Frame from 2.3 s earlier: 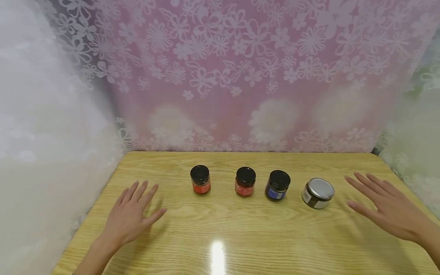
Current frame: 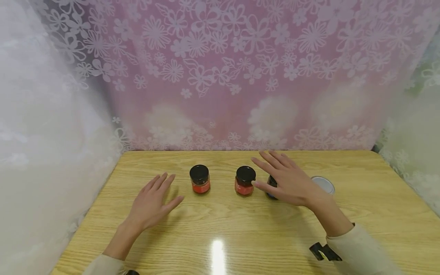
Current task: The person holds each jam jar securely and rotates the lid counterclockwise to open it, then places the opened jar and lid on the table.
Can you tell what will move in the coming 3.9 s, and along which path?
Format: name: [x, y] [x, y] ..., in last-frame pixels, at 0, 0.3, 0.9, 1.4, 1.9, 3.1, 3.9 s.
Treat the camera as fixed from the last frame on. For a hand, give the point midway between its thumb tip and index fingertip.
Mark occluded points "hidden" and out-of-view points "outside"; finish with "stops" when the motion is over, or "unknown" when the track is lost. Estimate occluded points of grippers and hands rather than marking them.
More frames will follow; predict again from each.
left hand: [183, 185] [187, 183] [192, 181] [197, 181] [201, 179] [209, 180] [210, 181]
right hand: [259, 171] [249, 169] [234, 168] [225, 166] unknown

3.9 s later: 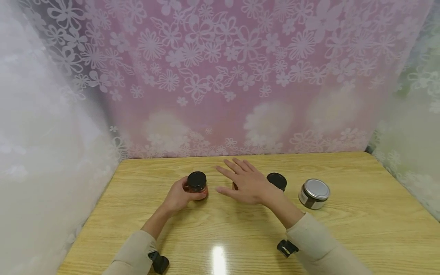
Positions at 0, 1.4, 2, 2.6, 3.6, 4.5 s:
glass jam jar with red label: [197, 188] [207, 196] [212, 201] [219, 209] [229, 216] [233, 216]
black jar lid with white underside: [197, 180] [212, 188] [220, 194] [231, 203] [244, 210] [252, 208]
left hand: [207, 186] [218, 195] [223, 202] [230, 210] [239, 218] [244, 214]
right hand: [222, 176] [246, 185] [252, 190] [258, 194] [241, 209] [249, 204]

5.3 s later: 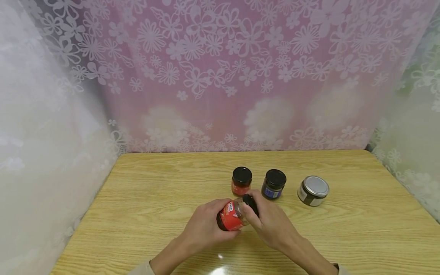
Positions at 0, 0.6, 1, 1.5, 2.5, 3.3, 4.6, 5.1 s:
black jar lid with white underside: [251, 206] [251, 209] [251, 211] [249, 207] [250, 211] [249, 212] [244, 206] [242, 209]
left hand: [242, 216] [243, 218] [245, 222] [242, 216] [240, 220] [240, 222] [234, 214] [233, 217]
right hand: [247, 202] [247, 204] [247, 207] [248, 199] [256, 198] [250, 211] [248, 198] [242, 209]

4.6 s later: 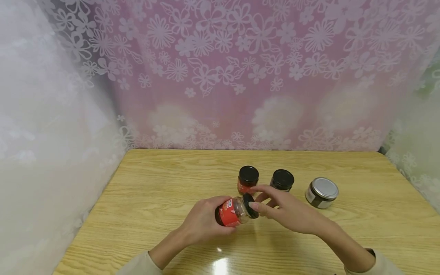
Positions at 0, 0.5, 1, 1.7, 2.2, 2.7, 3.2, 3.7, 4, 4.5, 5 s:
glass jam jar with red label: [233, 211] [231, 213] [232, 215] [230, 214] [229, 216] [228, 216] [226, 216] [222, 210] [212, 198] [204, 187] [202, 182]
black jar lid with white underside: [250, 206] [248, 209] [249, 211] [246, 211] [247, 211] [243, 212] [241, 213] [245, 204] [245, 198] [238, 200] [234, 204]
left hand: [240, 214] [238, 216] [238, 217] [237, 217] [236, 218] [234, 219] [233, 218] [226, 212] [218, 202] [211, 191] [209, 184]
right hand: [254, 198] [248, 209] [247, 205] [247, 206] [247, 204] [243, 212] [242, 217] [246, 206] [246, 198] [240, 200] [236, 203]

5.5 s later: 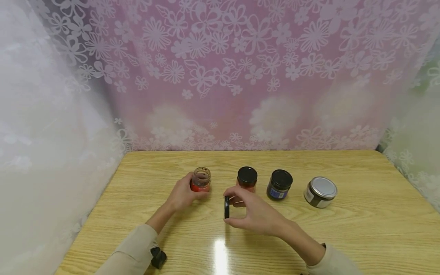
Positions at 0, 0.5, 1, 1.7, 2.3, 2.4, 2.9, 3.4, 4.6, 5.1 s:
black jar lid with white underside: [227, 207] [228, 208] [226, 208] [224, 202] [218, 205] [216, 206] [206, 213] [203, 215] [200, 220] [199, 220]
left hand: [210, 184] [211, 183] [211, 182] [194, 188] [193, 204] [194, 206] [190, 212] [189, 213] unknown
right hand: [228, 207] [229, 208] [228, 206] [227, 201] [221, 204] [219, 207] [209, 213] [206, 214] [206, 221] [205, 221]

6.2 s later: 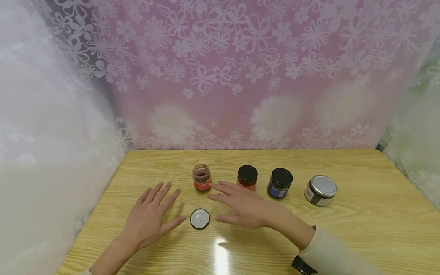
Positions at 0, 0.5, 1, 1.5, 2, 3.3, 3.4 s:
left hand: [188, 204] [200, 203] [218, 196] [229, 191] [239, 186] [249, 180] [251, 180]
right hand: [217, 206] [244, 188] [264, 176] [272, 173] [275, 175] [266, 175] [266, 176]

